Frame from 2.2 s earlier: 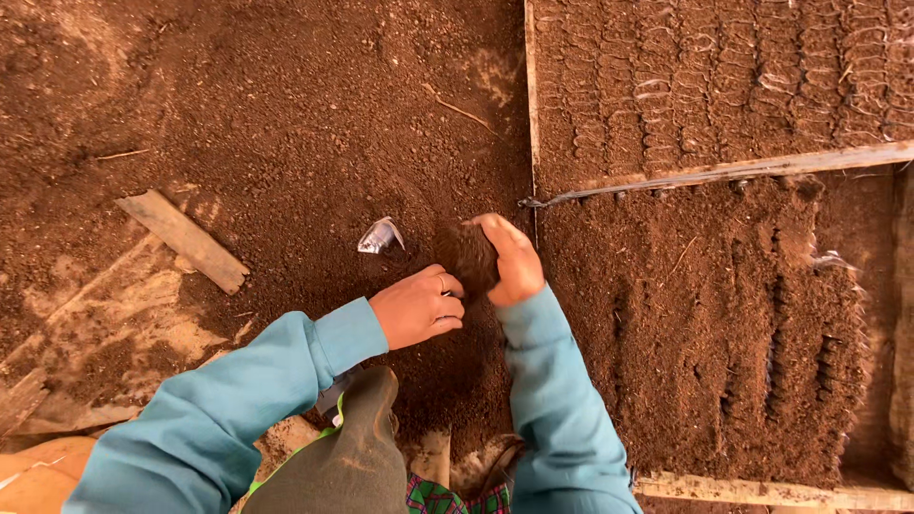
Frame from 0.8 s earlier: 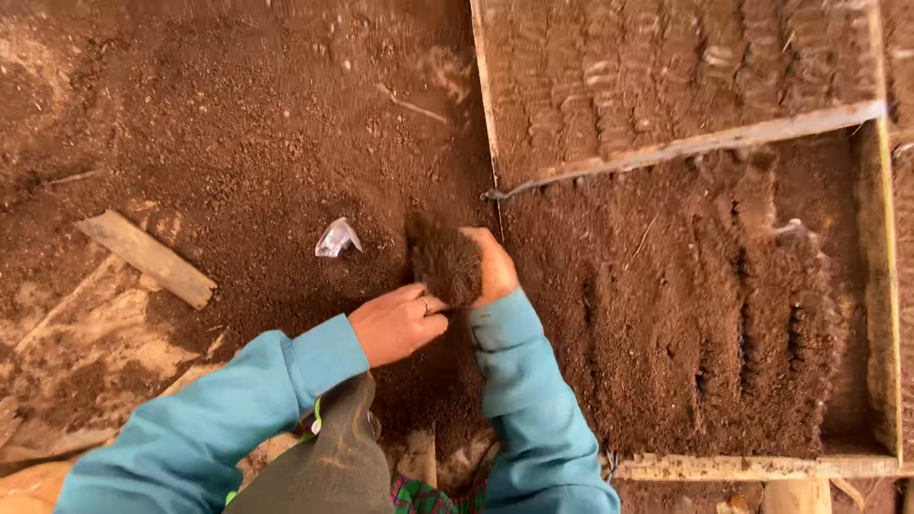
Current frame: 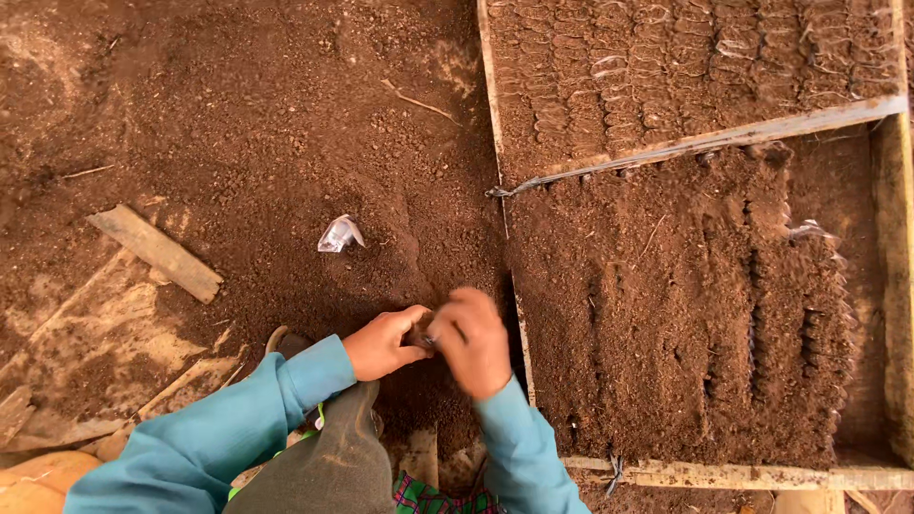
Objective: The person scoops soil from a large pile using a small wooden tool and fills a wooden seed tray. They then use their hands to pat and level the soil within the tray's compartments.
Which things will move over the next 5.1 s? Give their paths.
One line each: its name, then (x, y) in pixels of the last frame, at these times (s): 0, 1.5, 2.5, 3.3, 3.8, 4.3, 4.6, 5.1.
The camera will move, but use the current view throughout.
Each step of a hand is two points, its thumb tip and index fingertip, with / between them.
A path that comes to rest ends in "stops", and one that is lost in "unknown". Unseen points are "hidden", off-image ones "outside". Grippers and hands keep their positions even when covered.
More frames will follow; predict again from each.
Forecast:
small clear plastic seedling bag: hidden (385, 260) (424, 275) (431, 293) (436, 305) (420, 328) (423, 330) (425, 322)
left hand: (434, 343)/(436, 308) (357, 256)/(365, 262) (434, 310)/(431, 311) (437, 318)/(438, 312) (441, 322)/(441, 316) (435, 355)/(430, 308) (431, 340)/(430, 325) (443, 338)/(440, 309)
right hand: (436, 321)/(444, 314) (490, 331)/(505, 307) (478, 214)/(444, 224) (460, 218)/(430, 232) (447, 233)/(450, 236) (441, 335)/(458, 284) (436, 303)/(445, 291) (463, 283)/(460, 270)

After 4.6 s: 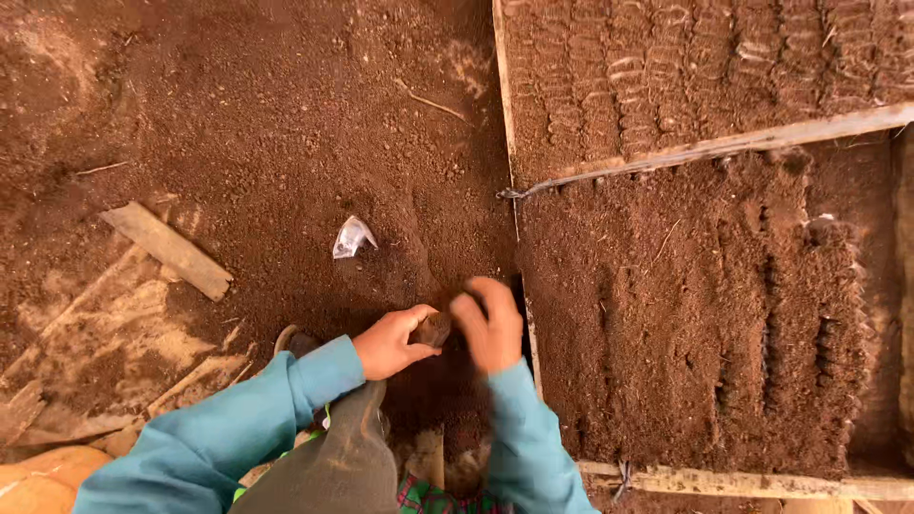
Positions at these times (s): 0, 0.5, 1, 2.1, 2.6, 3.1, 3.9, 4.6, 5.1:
small clear plastic seedling bag: (433, 328) (436, 320) (453, 315) hidden hidden hidden hidden hidden hidden
small clear plastic seedling bag: hidden hidden hidden hidden hidden (385, 282) (460, 341) (398, 320) (455, 321)
left hand: (441, 338)/(440, 323) (453, 338)/(451, 308) (441, 330)/(463, 267) (359, 221)/(354, 226) (336, 211)/(335, 210) (350, 262)/(360, 268) (459, 322)/(460, 323) (401, 317)/(404, 314) (439, 311)/(443, 316)
right hand: (447, 301)/(455, 289) (474, 282)/(471, 269) (449, 336)/(462, 289) (657, 254)/(648, 222) (398, 134)/(406, 107) (493, 372)/(523, 354) (503, 297)/(501, 277) (423, 325)/(413, 331) (512, 296)/(521, 294)

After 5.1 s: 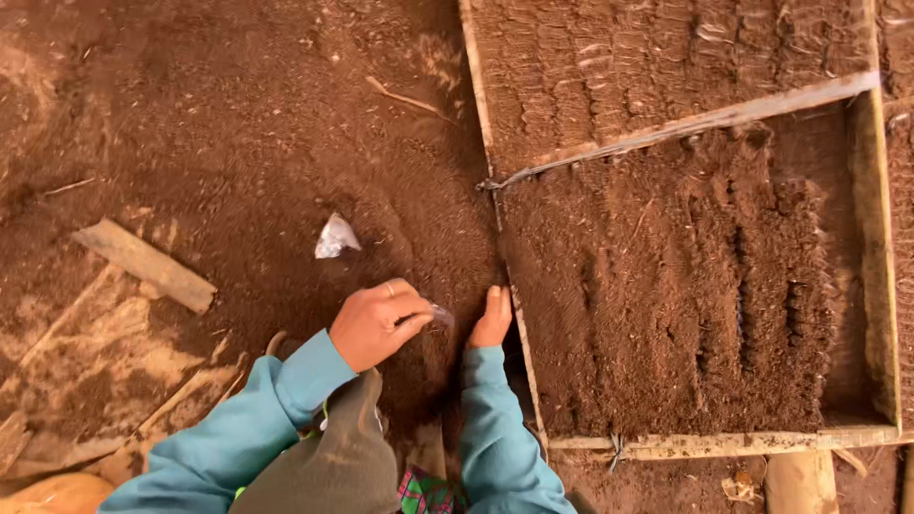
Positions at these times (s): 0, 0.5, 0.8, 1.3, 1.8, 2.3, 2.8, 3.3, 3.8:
small clear plastic seedling bag: (440, 317) (464, 317) (447, 328) (407, 316) (405, 323) (415, 322) (424, 321) (432, 320) (433, 325)
left hand: (423, 309)/(428, 314) (446, 315)/(448, 313) (434, 315)/(439, 314) (390, 316)/(400, 313) (395, 310)/(408, 305) (456, 286)/(452, 287) (445, 305)/(444, 305) (455, 339)/(454, 310) (443, 331)/(428, 314)
right hand: (494, 290)/(503, 287) (465, 272)/(478, 265) (471, 251)/(488, 241) (445, 195)/(464, 184) (406, 154)/(413, 133) (467, 186)/(446, 210) (449, 203)/(436, 225) (447, 326)/(444, 285) (427, 315)/(438, 305)

